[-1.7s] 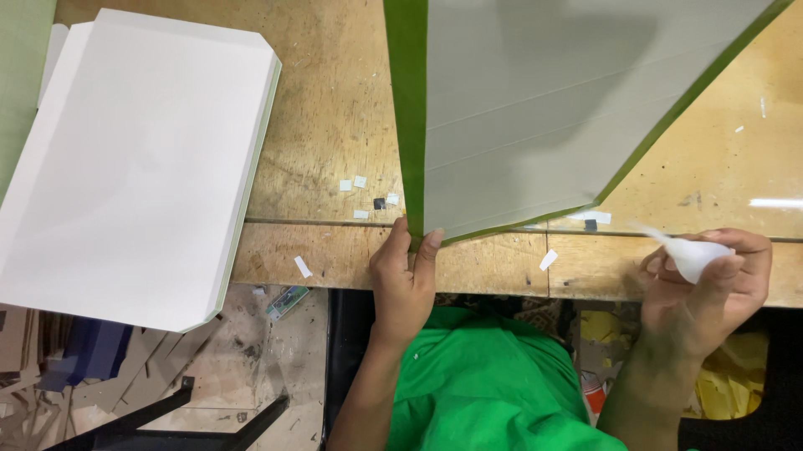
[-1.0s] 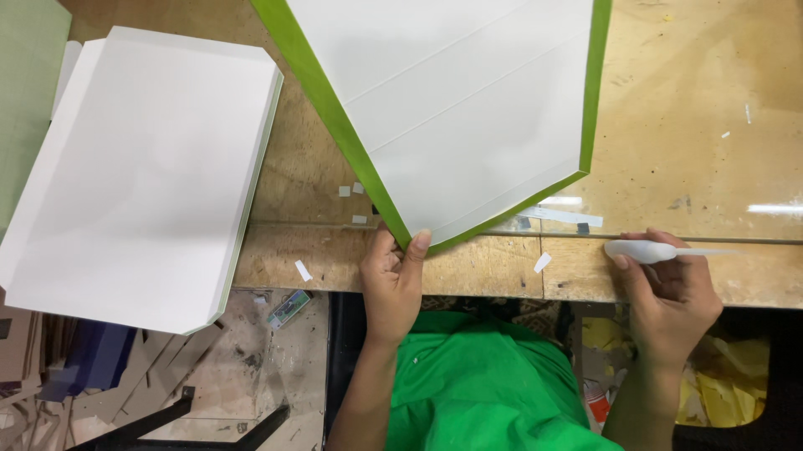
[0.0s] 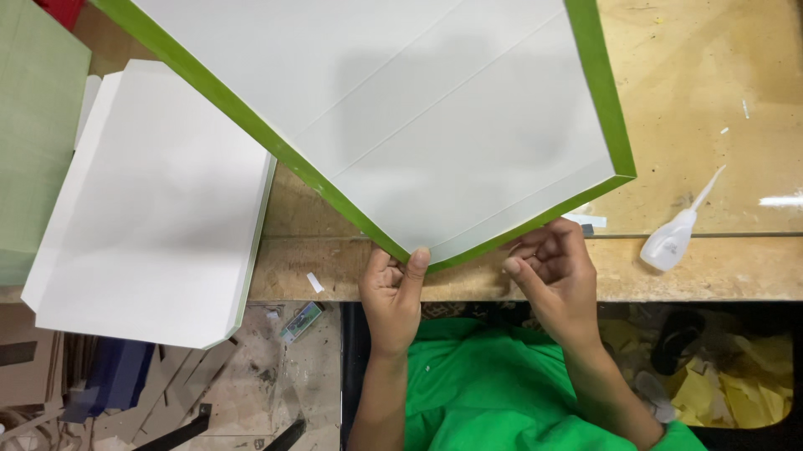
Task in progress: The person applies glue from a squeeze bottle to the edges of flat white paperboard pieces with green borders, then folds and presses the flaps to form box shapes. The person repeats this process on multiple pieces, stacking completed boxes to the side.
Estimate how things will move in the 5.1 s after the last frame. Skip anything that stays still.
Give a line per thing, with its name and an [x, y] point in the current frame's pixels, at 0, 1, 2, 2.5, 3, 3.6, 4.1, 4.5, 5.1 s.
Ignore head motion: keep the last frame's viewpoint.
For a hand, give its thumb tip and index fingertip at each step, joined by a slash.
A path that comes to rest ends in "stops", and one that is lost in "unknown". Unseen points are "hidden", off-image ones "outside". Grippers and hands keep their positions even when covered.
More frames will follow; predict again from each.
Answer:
white paperboard with green border: [395, 69] [423, 88] [402, 83] [479, 150] outside outside outside outside hidden
white glue squeeze bottle: [670, 241] [670, 241] [670, 241] [670, 241] [670, 241] [661, 256] [664, 267] [666, 265] [733, 295]
white paperboard with green-backed flaps: [153, 207] [153, 207] [153, 207] [153, 207] [153, 207] [153, 207] [139, 208] [142, 206] [381, 147]
left hand: [420, 253]/[415, 234] [429, 256]/[423, 249] [421, 255]/[413, 231] [418, 249]/[403, 210] outside [264, 186]/[201, 137] [260, 196]/[232, 164] [253, 198]/[250, 183] [401, 219]/[393, 209]
right hand: [510, 263]/[541, 217] [534, 234]/[512, 257] [629, 233]/[584, 214] [613, 237]/[584, 216] [621, 247]/[579, 219] [632, 267]/[664, 237] [619, 267]/[661, 249] [633, 256]/[660, 250] [743, 303]/[751, 288]

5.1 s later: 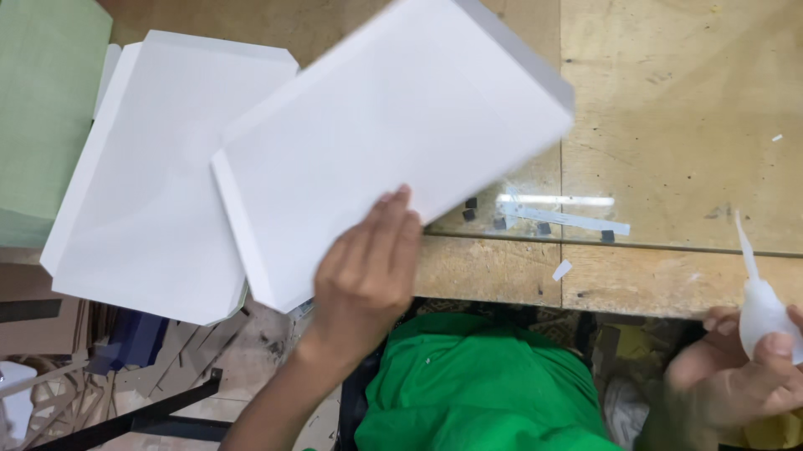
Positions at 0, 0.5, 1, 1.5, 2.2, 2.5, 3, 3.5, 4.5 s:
white glue squeeze bottle: [768, 323] [715, 298] [712, 301] [667, 296] [569, 227] [542, 219] [532, 218] [585, 226] [724, 251]
white paperboard with green-backed flaps: [391, 148] [508, 165] [538, 163] [526, 156] [531, 128] [520, 131] [515, 134] [527, 134] [555, 133]
left hand: [412, 217]/[404, 207] [526, 251]/[530, 253] [545, 275]/[536, 269] [432, 244]/[421, 218] [460, 239]/[442, 221] stops
right hand: [778, 334]/[789, 318] [743, 309]/[722, 279] [724, 287]/[721, 282] [660, 277]/[675, 283] [541, 199]/[567, 213] [510, 192]/[539, 205] [502, 191]/[527, 206] [551, 195]/[577, 209] [736, 227]/[741, 232]

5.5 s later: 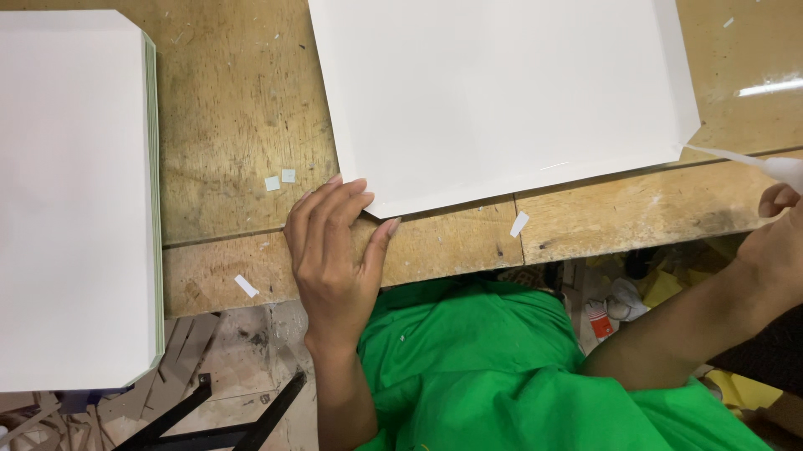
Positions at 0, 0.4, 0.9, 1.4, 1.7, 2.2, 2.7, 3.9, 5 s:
white glue squeeze bottle: [785, 172] [679, 189] [712, 183] [751, 197] [719, 196] stops
white paperboard with green-backed flaps: [502, 69] [507, 69] [504, 68] [506, 63] [510, 67] [517, 66] [489, 62] [488, 63] [475, 57]
left hand: [394, 215]/[370, 196] [393, 218]/[369, 199] [394, 219]/[370, 199] [495, 212]/[477, 150] [508, 207]/[482, 132] [492, 176]/[478, 135] [484, 170]/[473, 125] unknown
right hand: [793, 202]/[795, 206] [662, 146]/[685, 162] [678, 143]/[699, 157] [739, 204]/[796, 179] [688, 186]/[735, 180] [584, 253]/[609, 203] [480, 226]/[475, 134] [546, 186]/[548, 165] [536, 161]/[543, 126]

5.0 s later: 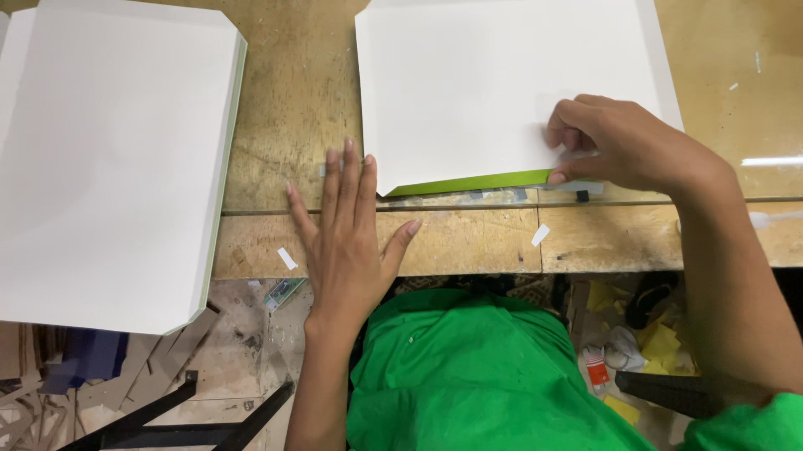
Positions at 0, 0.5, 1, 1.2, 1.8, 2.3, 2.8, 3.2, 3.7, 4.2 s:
white paperboard with green-backed flaps: [517, 78] [512, 86] [512, 88] [513, 89] [490, 84] [482, 81] [480, 85] [479, 82] [492, 79] [497, 74]
right hand: [557, 177]/[566, 147] [530, 180]/[534, 147] [500, 181]/[497, 145] [491, 183]/[487, 144] [456, 174]/[443, 148] [419, 180]/[406, 148] [392, 181]/[378, 145] [380, 183]/[357, 149] [381, 164]/[388, 155] [591, 167]/[574, 184]

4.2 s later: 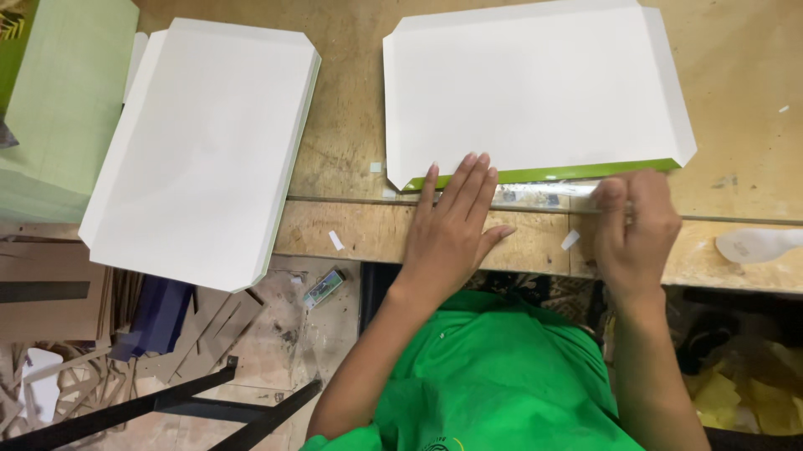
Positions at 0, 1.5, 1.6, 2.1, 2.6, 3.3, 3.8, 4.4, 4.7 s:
left hand: [512, 227]/[496, 168] [442, 227]/[418, 183] [441, 226]/[417, 182] [449, 227]/[427, 189] [466, 221]/[436, 187] [471, 239]/[468, 178] [466, 241]/[457, 186] [472, 245]/[446, 189] [474, 242]/[445, 188]
right hand: [622, 177]/[607, 196] [521, 197]/[522, 177] [521, 197]/[512, 172] [445, 205]/[443, 178] [456, 208]/[447, 182] [467, 226]/[452, 191] [456, 216]/[457, 189] [541, 210]/[549, 177] [588, 201]/[590, 171]

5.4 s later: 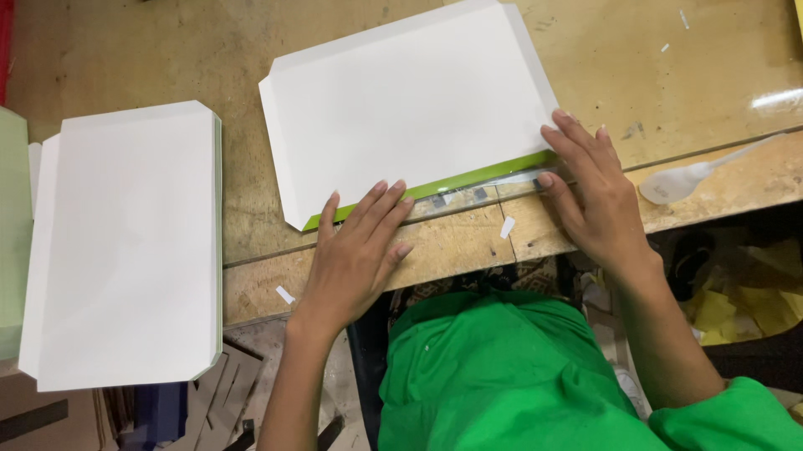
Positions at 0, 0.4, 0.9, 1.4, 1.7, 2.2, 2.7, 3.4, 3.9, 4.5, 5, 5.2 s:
white glue squeeze bottle: [674, 183] [674, 183] [674, 183] [674, 183] [674, 183] [674, 183] [674, 183] [676, 191] [679, 190] [665, 256] [538, 244] [521, 242]
white paperboard with green-backed flaps: [412, 113] [408, 119] [405, 121] [403, 123] [401, 123] [395, 148] [402, 152] [452, 157] [486, 134] [444, 124] [436, 127] [433, 131]
left hand: [412, 246]/[409, 198] [450, 189]/[455, 141] [498, 199]/[499, 103] [517, 188]/[541, 98] [509, 167]/[563, 86] [534, 159]/[589, 85] [571, 170]/[523, 62] [398, 281]/[392, 250] [502, 250]/[504, 260] [474, 266]/[466, 258] [409, 272]/[405, 259] [409, 272]/[405, 256]
right hand: [540, 176]/[538, 137] [532, 198]/[528, 158] [526, 199]/[526, 157] [533, 200]/[550, 134] [532, 202]/[554, 134] [532, 202]/[562, 126] [534, 201]/[582, 116] [683, 198]/[789, 185] [653, 180]/[674, 176] [654, 246]/[656, 232] [500, 225]/[518, 232] [477, 222]/[497, 231]

